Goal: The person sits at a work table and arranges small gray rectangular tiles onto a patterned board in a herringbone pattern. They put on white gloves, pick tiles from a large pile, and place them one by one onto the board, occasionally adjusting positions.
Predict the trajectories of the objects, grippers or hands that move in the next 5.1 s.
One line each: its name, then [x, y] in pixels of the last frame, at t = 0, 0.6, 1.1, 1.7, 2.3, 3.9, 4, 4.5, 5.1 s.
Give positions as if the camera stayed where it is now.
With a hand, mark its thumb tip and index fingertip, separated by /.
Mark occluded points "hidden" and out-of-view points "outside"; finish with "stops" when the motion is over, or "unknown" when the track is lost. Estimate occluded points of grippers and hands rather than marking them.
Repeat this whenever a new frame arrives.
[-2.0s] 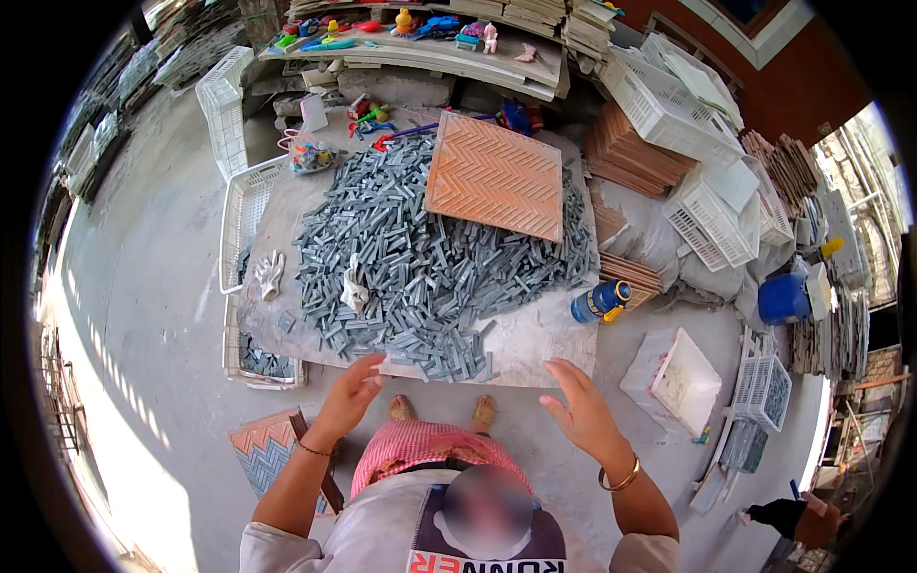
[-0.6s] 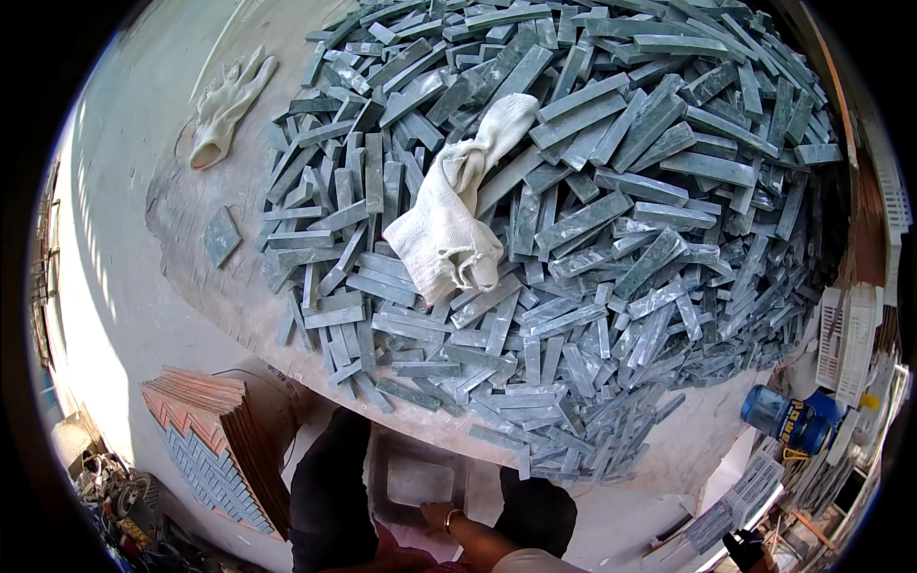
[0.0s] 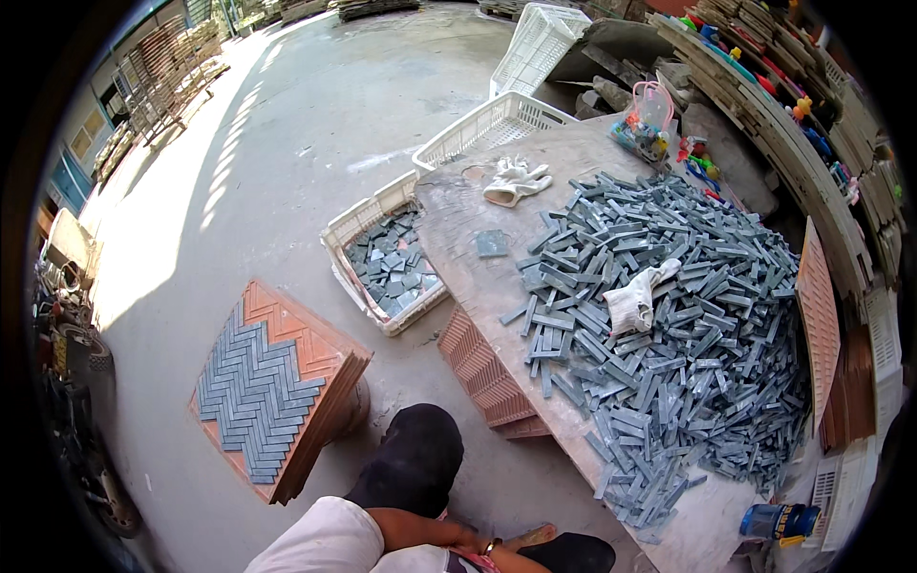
orange herringbone pattern board: [818, 318] [818, 318] [818, 318] [818, 318] [818, 318] outside [519, 567] [536, 557] [550, 532]
white work glove: [636, 299] [636, 299] [636, 299] [636, 299] [625, 238] [580, 172] stops
left hand: [514, 563]/[516, 550] [499, 548]/[505, 534] [452, 447]/[453, 432] [483, 535]/[493, 521] [505, 543]/[505, 535] [425, 516]/[439, 498] [431, 505]/[446, 492] [454, 499]/[465, 488] [469, 469]/[477, 464]
right hand: [453, 540]/[454, 533] [468, 515]/[472, 504] [476, 509]/[479, 498] [501, 474]/[495, 458] [614, 243]/[633, 221] outside outside outside outside

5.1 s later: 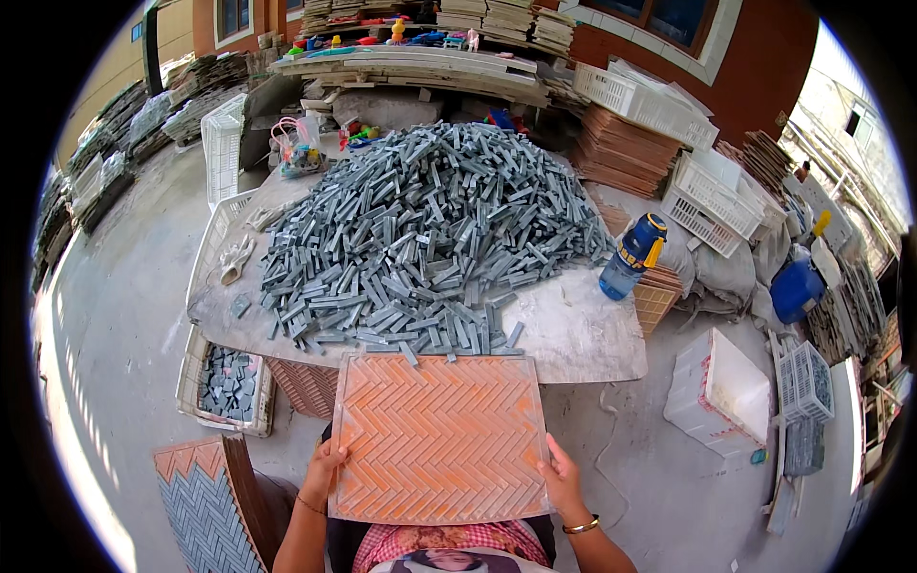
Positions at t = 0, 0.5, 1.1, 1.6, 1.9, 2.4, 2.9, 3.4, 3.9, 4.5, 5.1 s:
orange herringbone pattern board: [440, 437] [431, 431] [433, 436] [445, 447] [449, 408] [439, 398] [404, 365] [435, 451] [432, 441] [437, 427] [437, 427]
left hand: [346, 446]/[352, 441] [340, 446]/[346, 441] [343, 457]/[352, 451] [352, 466]/[360, 458] [333, 415]/[356, 410] [357, 467]/[365, 439] [405, 492]/[398, 460] [339, 507]/[358, 499] [342, 494]/[357, 502] [349, 305]/[330, 277] [387, 296]/[376, 279]
right hand: [537, 465]/[548, 436] [529, 456]/[537, 430] [540, 459]/[535, 442] [562, 463]/[556, 444] [565, 427]/[560, 406] [558, 352]/[555, 335] [495, 422]/[505, 390] [518, 462]/[516, 438] [504, 453]/[505, 428] [447, 273]/[465, 238] [422, 280]/[438, 252]

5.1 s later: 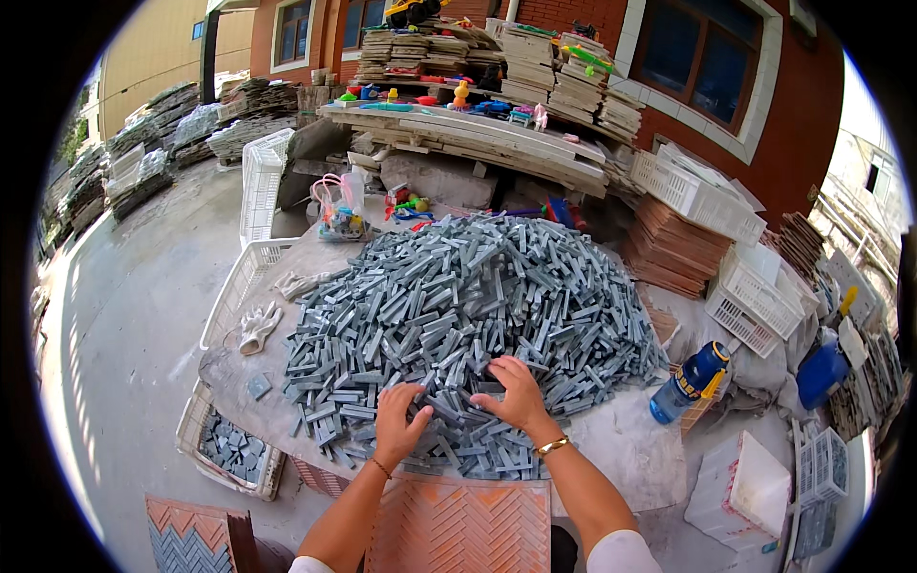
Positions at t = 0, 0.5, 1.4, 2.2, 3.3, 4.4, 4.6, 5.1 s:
white work glove: [259, 327] [259, 327] [259, 327] [259, 327] [279, 352] [498, 524] [502, 526] [525, 518]
left hand: [431, 410]/[419, 388] [436, 401]/[422, 381] [466, 420]/[456, 385] [501, 500]/[500, 470] [272, 348]/[273, 350] [482, 536]/[486, 514] [468, 538]/[471, 522] [498, 568]/[493, 544]
right hand: [471, 399]/[491, 367] [464, 385]/[488, 360] [483, 401]/[481, 382] [503, 485]/[502, 447] [492, 511]/[514, 482] [501, 556]/[510, 552] [511, 549]/[512, 548] [565, 526]/[554, 532]

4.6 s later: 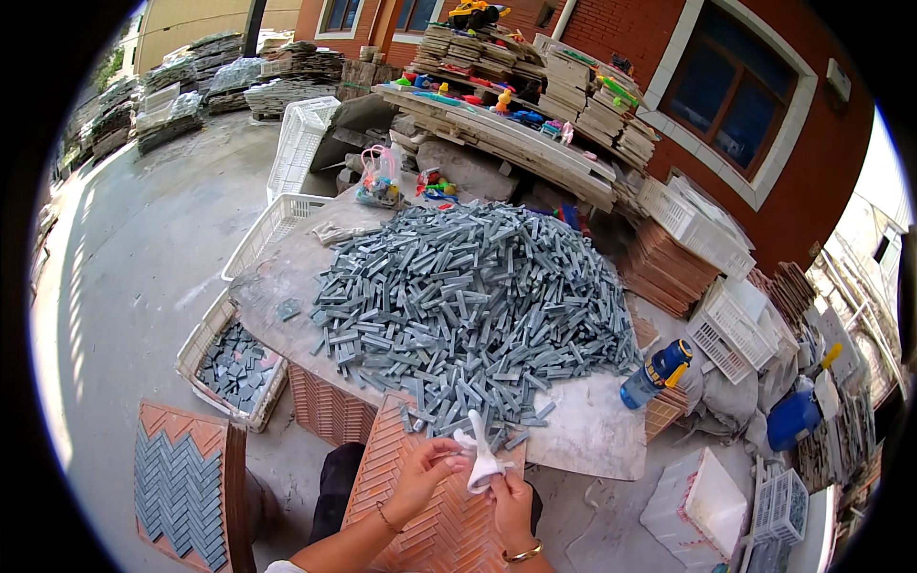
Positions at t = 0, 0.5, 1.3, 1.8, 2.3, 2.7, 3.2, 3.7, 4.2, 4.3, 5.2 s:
white work glove: [481, 457] [496, 458] [443, 473] [458, 478] [433, 433] [432, 435] [430, 422] [439, 427] stops
white work glove: [337, 233] [337, 233] [337, 233] [337, 233] [337, 233] [337, 233] [331, 230] [454, 367] [461, 423] [464, 431] [439, 450]
left hand: [454, 458]/[458, 445] [473, 497]/[470, 475] [410, 473]/[431, 467] [443, 497]/[452, 487] [371, 347]/[376, 350] [322, 265]/[327, 255] [339, 240]/[339, 225] [426, 375]/[430, 354] [448, 445]/[456, 413] [431, 439]/[445, 417] [432, 455]/[437, 427]
right hand: [488, 478]/[488, 479] [535, 470]/[525, 472] [469, 508]/[468, 493] [465, 505]/[473, 490] [468, 424]/[468, 415] [464, 442]/[468, 429] [459, 444]/[463, 430] [445, 417]/[451, 394] [475, 441]/[475, 435] [505, 441]/[503, 439] [477, 464]/[483, 455]

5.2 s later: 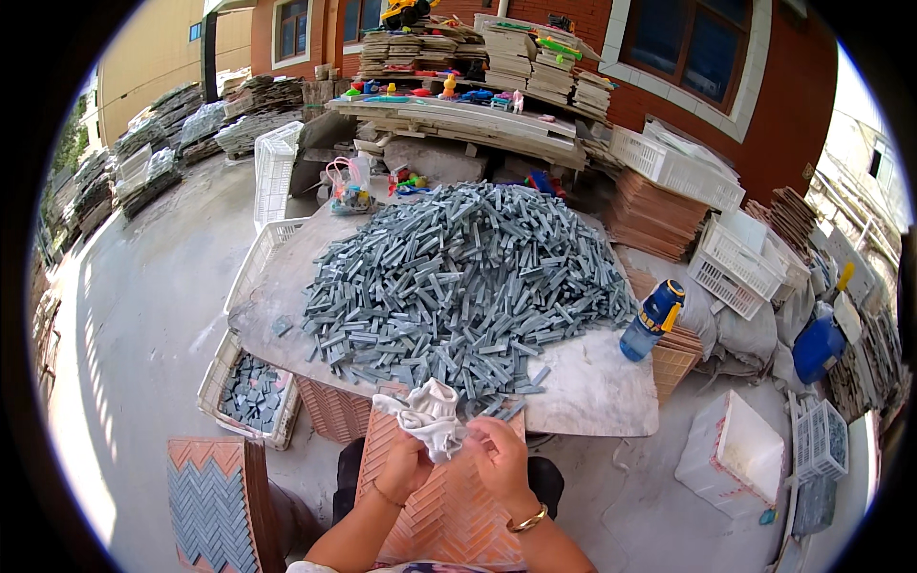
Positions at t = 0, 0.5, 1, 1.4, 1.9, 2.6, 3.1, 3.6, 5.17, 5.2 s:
white work glove: [430, 431] [441, 446] [439, 443] [440, 451] [452, 461] [461, 474] [445, 461] stops
left hand: [429, 438]/[432, 410] [426, 431]/[434, 419] [436, 441]/[438, 424] [431, 443]/[428, 426] [437, 439]/[431, 429] [446, 451]/[458, 454] [455, 461]/[452, 444] [448, 454]/[450, 448] [448, 456]/[447, 440] [444, 453]/[443, 438]
right hand: [467, 439]/[471, 429] [460, 462]/[460, 457] [458, 463]/[459, 455] [469, 469]/[472, 461] [477, 447]/[471, 455] [473, 458]/[468, 453] [469, 466]/[470, 458] [477, 463]/[479, 460] [492, 466]/[493, 467] [499, 464]/[500, 465]

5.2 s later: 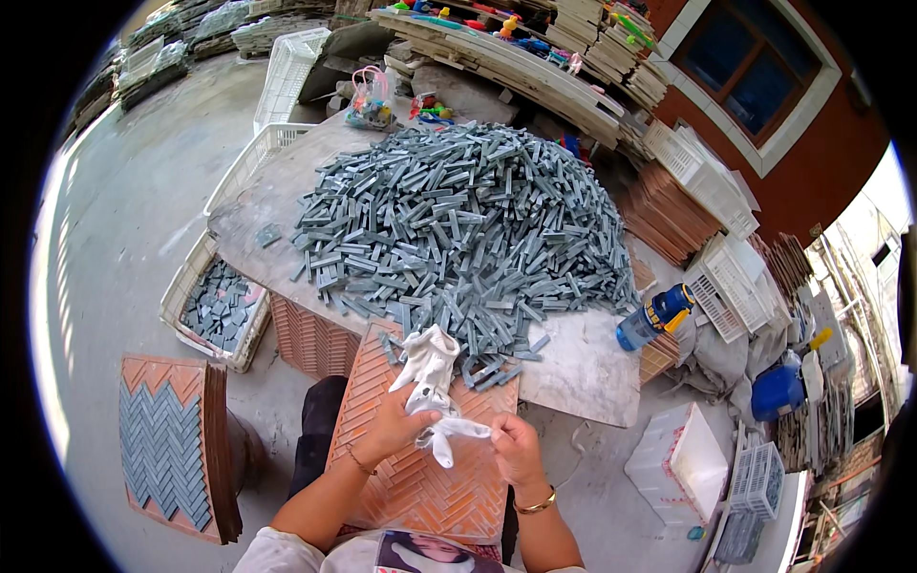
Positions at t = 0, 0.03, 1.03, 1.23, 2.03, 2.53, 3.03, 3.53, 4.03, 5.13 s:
white work glove: [441, 423] [439, 421] [437, 423] [444, 428] [442, 428] [440, 405] [463, 403] [461, 412] [465, 423] [477, 397]
left hand: [438, 414]/[438, 395] [434, 410]/[434, 392] [435, 412]/[438, 395] [444, 423]/[449, 408] [434, 413]/[438, 406] [420, 390]/[429, 379] [442, 410]/[455, 400] [458, 404]/[452, 401] [470, 427]/[467, 421] [486, 451]/[481, 448]
right hand: [483, 432]/[484, 433] [492, 432]/[492, 432] [482, 417]/[481, 411] [460, 421]/[461, 413] [494, 411]/[500, 403] [510, 389]/[518, 385] [488, 401]/[500, 391] [468, 427]/[465, 413] [445, 431]/[433, 437] [488, 383]/[460, 375]

